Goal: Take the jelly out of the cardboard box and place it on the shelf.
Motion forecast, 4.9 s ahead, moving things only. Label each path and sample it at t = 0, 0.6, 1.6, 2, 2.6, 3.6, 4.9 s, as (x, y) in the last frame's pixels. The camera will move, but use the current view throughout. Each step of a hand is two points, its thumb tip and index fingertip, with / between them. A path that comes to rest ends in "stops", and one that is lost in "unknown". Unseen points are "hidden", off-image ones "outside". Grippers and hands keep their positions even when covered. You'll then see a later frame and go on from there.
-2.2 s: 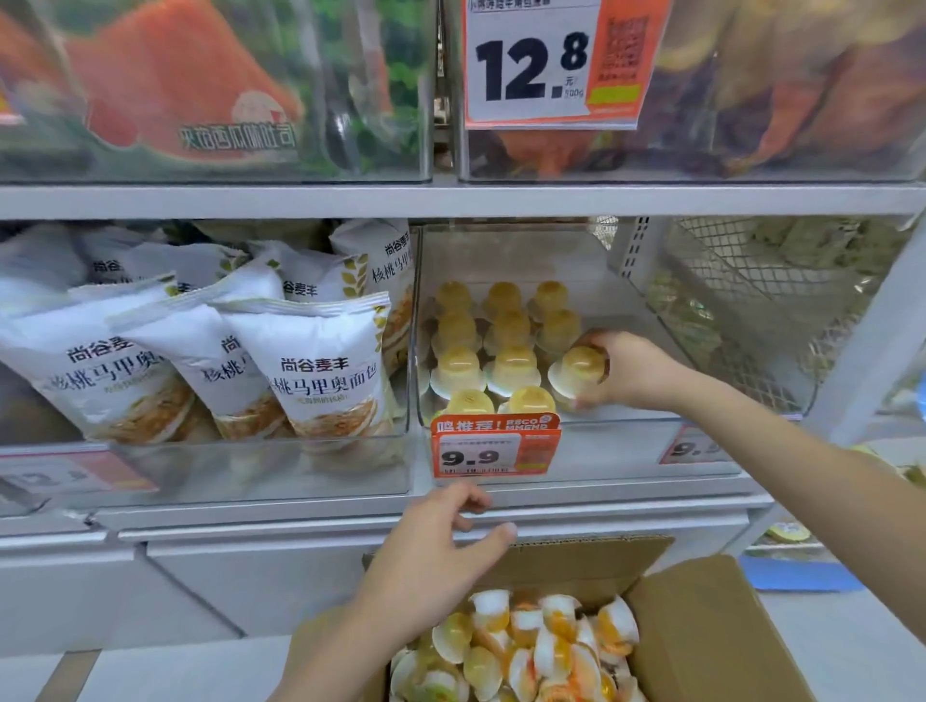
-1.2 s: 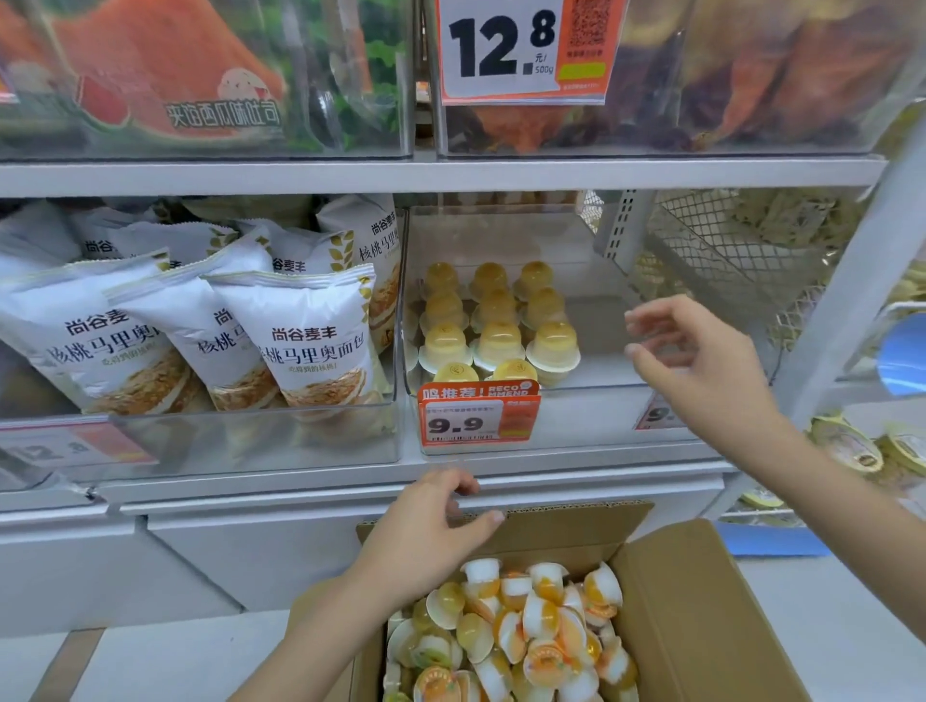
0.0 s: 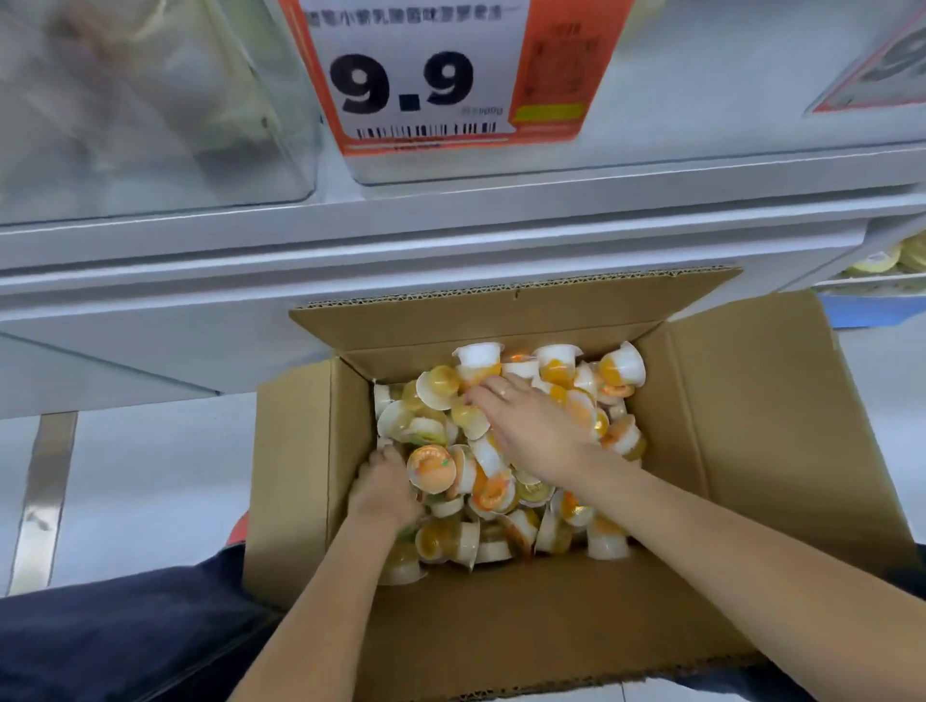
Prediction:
yellow jelly cup with green lid: hidden (439, 420) (565, 370) (575, 335) (591, 331) (601, 326) (584, 365)
yellow jelly cup with green lid: hidden hidden hidden hidden (404, 485) (459, 419) (486, 409)
left hand: (430, 502)/(398, 450) (424, 462)/(424, 477) (395, 502)/(393, 487) (389, 471)/(411, 430) (386, 483)/(402, 449) (505, 473)/(483, 354) (653, 487)/(590, 287)
right hand: (511, 425)/(468, 398) (438, 452)/(436, 399) (532, 419)/(540, 335) (545, 382)/(551, 306) (558, 378)/(565, 303) (552, 397)/(571, 290) (550, 471)/(526, 284)

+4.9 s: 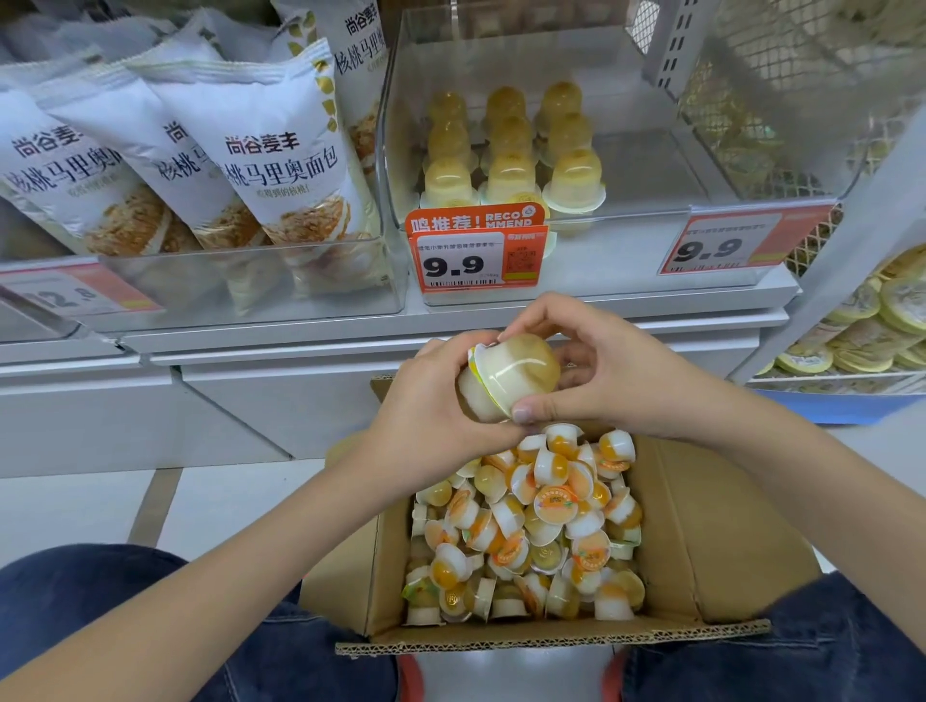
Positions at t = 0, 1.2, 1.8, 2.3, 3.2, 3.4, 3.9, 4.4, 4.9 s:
yellow jelly cup with green lid: (518, 372) (520, 370) (679, 109) (595, 199) (591, 227) stops
yellow jelly cup with green lid: (480, 391) (491, 403) (612, 145) (586, 236) (587, 261) stops
left hand: (552, 429)/(527, 347) (525, 422)/(501, 325) (489, 327)/(481, 269) (476, 329)/(475, 288) (465, 333)/(471, 298) (465, 334)/(469, 299) (496, 369)/(500, 345) (464, 516)/(468, 493) (501, 497)/(521, 465)
right hand: (506, 416)/(499, 344) (477, 413)/(488, 360) (606, 174)/(631, 102) (606, 243)/(549, 197) (608, 264)/(544, 216) (620, 245)/(558, 196) (638, 350)/(633, 316) (582, 493)/(566, 455) (578, 503)/(562, 456)

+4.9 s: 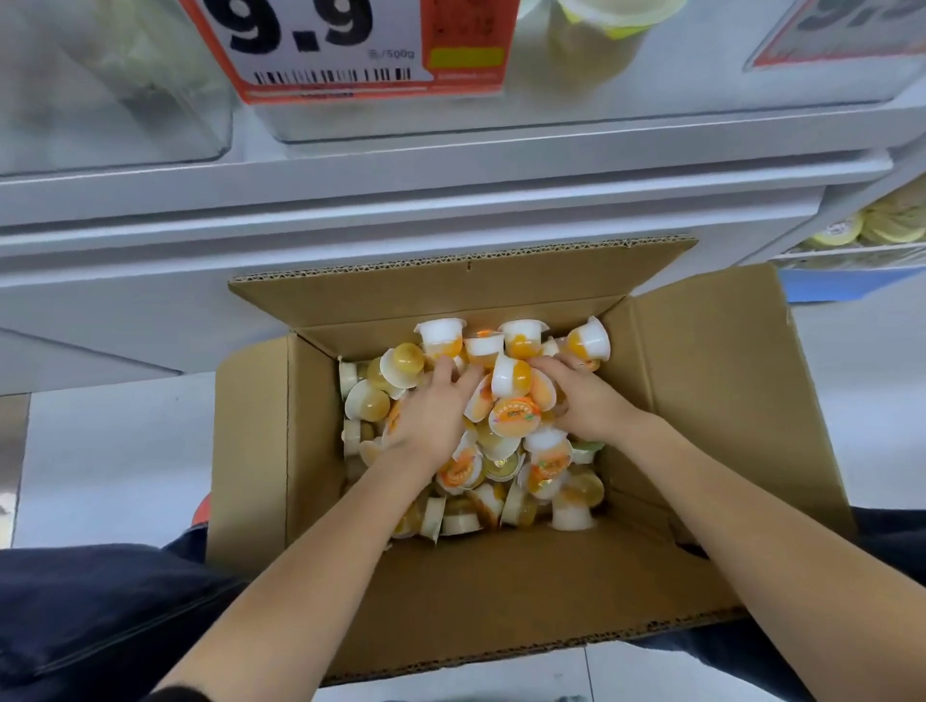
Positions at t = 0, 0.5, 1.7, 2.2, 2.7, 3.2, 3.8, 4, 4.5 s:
orange and white jelly cup: (541, 388) (568, 384) hidden hidden hidden outside outside outside outside
orange and white jelly cup: (479, 398) (462, 406) hidden (391, 336) outside outside outside outside outside
left hand: (449, 414)/(473, 374) (479, 432)/(460, 387) unknown
right hand: (541, 414)/(523, 358) (559, 413)/(571, 364) unknown

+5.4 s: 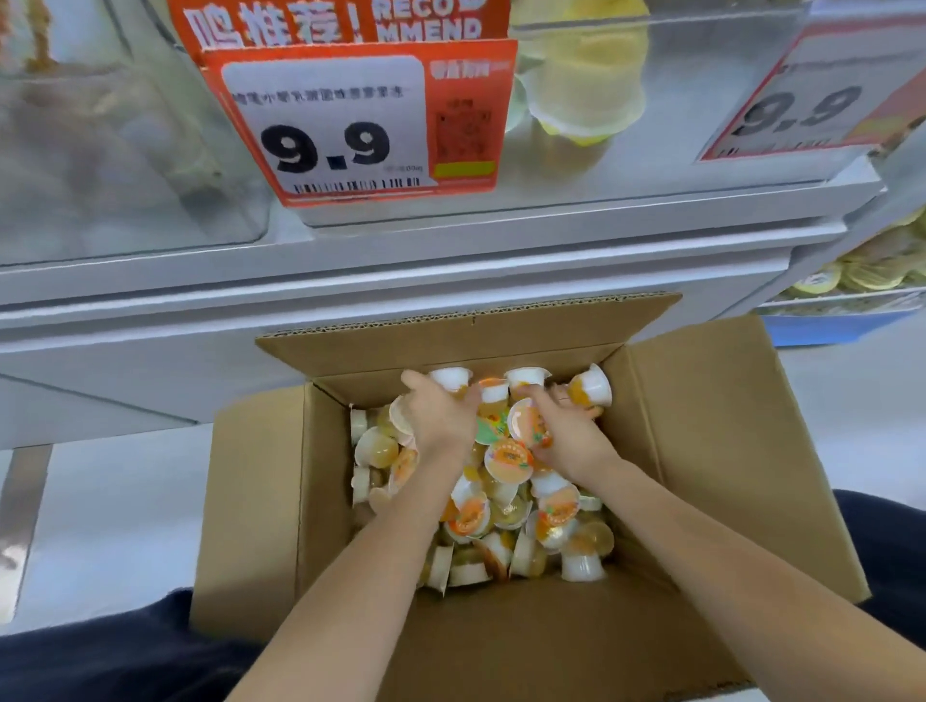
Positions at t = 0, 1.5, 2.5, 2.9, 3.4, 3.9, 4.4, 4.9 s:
orange and white jelly cup: (530, 421) (724, 365) outside outside outside outside outside outside
orange and white jelly cup: (450, 384) (609, 424) outside outside outside outside outside outside
orange and white jelly cup: hidden hidden hidden hidden hidden hidden (632, 451) (604, 403)
left hand: (477, 378)/(432, 382) (708, 368)/(693, 348) (478, 172)/(449, 94) (445, 203)/(438, 95) (456, 227)/(444, 101) (459, 226)/(441, 92) (450, 351)/(439, 256) (466, 447)/(464, 424)
right hand: (535, 445)/(519, 391) (627, 462)/(582, 231) outside outside outside outside outside (614, 411)/(582, 393)

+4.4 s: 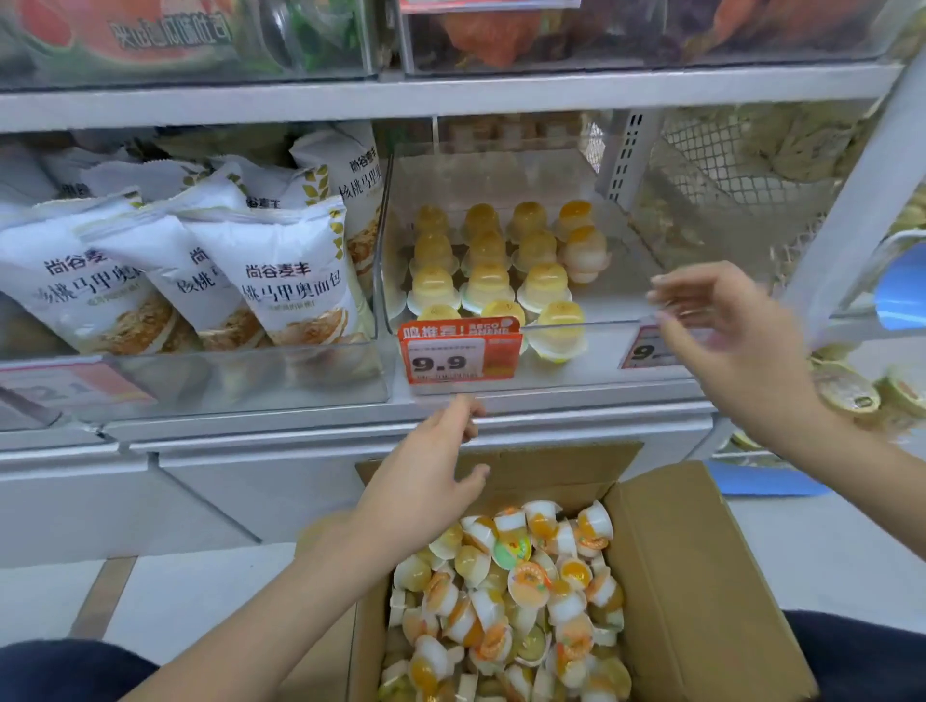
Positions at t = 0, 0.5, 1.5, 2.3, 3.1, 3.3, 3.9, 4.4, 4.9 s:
orange and white jelly cup: (593, 525) (598, 524) (580, 492) (604, 432) (625, 466) (621, 470) (636, 245) (601, 281) (598, 283)
orange and white jelly cup: hidden hidden (527, 493) (567, 460) (584, 494) (578, 496) (614, 271) (593, 310) (593, 312)
left hand: (490, 465)/(486, 414) (492, 560)/(491, 541) (548, 513)/(518, 478) (629, 488)/(604, 463) (640, 504)/(644, 481) (627, 501)/(634, 486) (493, 377)/(499, 360) (473, 376)/(487, 357) (475, 380)/(487, 356)
right hand: (650, 325)/(647, 295) (608, 534)/(584, 520) (575, 481)/(570, 475) (593, 455)/(580, 394) (593, 544)/(565, 423) (593, 535)/(563, 430) (602, 277)/(623, 242) (584, 313)/(586, 273) (583, 318)/(586, 269)

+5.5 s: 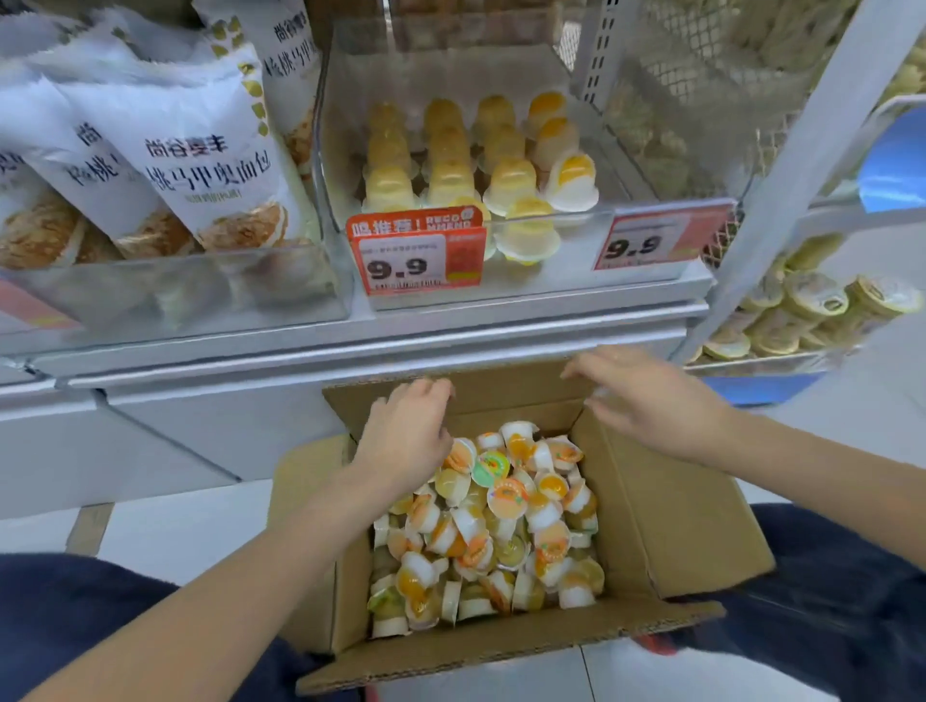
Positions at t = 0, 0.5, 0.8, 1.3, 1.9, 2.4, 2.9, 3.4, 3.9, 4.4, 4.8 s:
orange and white jelly cup: hidden hidden hidden (567, 464) (556, 352) (538, 369) (525, 376) (519, 378) (550, 365) (643, 114) (597, 206)
orange and white jelly cup: (506, 498) (506, 498) (518, 487) (501, 447) (489, 362) (508, 389) (503, 403) (495, 409) (518, 394) (612, 141) (585, 233)
left hand: (439, 423)/(449, 395) (493, 512)/(502, 469) (506, 511)/(514, 469) (515, 482)/(495, 432) (521, 404)/(495, 313) (569, 435)/(527, 326) (560, 429)/(509, 330) (546, 423)/(521, 348) (549, 422)/(523, 311) (482, 311)/(459, 251) (475, 295)/(458, 247)
right hand: (584, 403)/(562, 375) (592, 485)/(563, 461) (576, 501)/(565, 470) (553, 492)/(558, 446) (541, 385)/(534, 316) (546, 396)/(521, 342) (520, 397)/(509, 319) (510, 410)/(500, 333) (517, 409)/(508, 324) (629, 174)/(591, 105) (616, 219)/(555, 218)

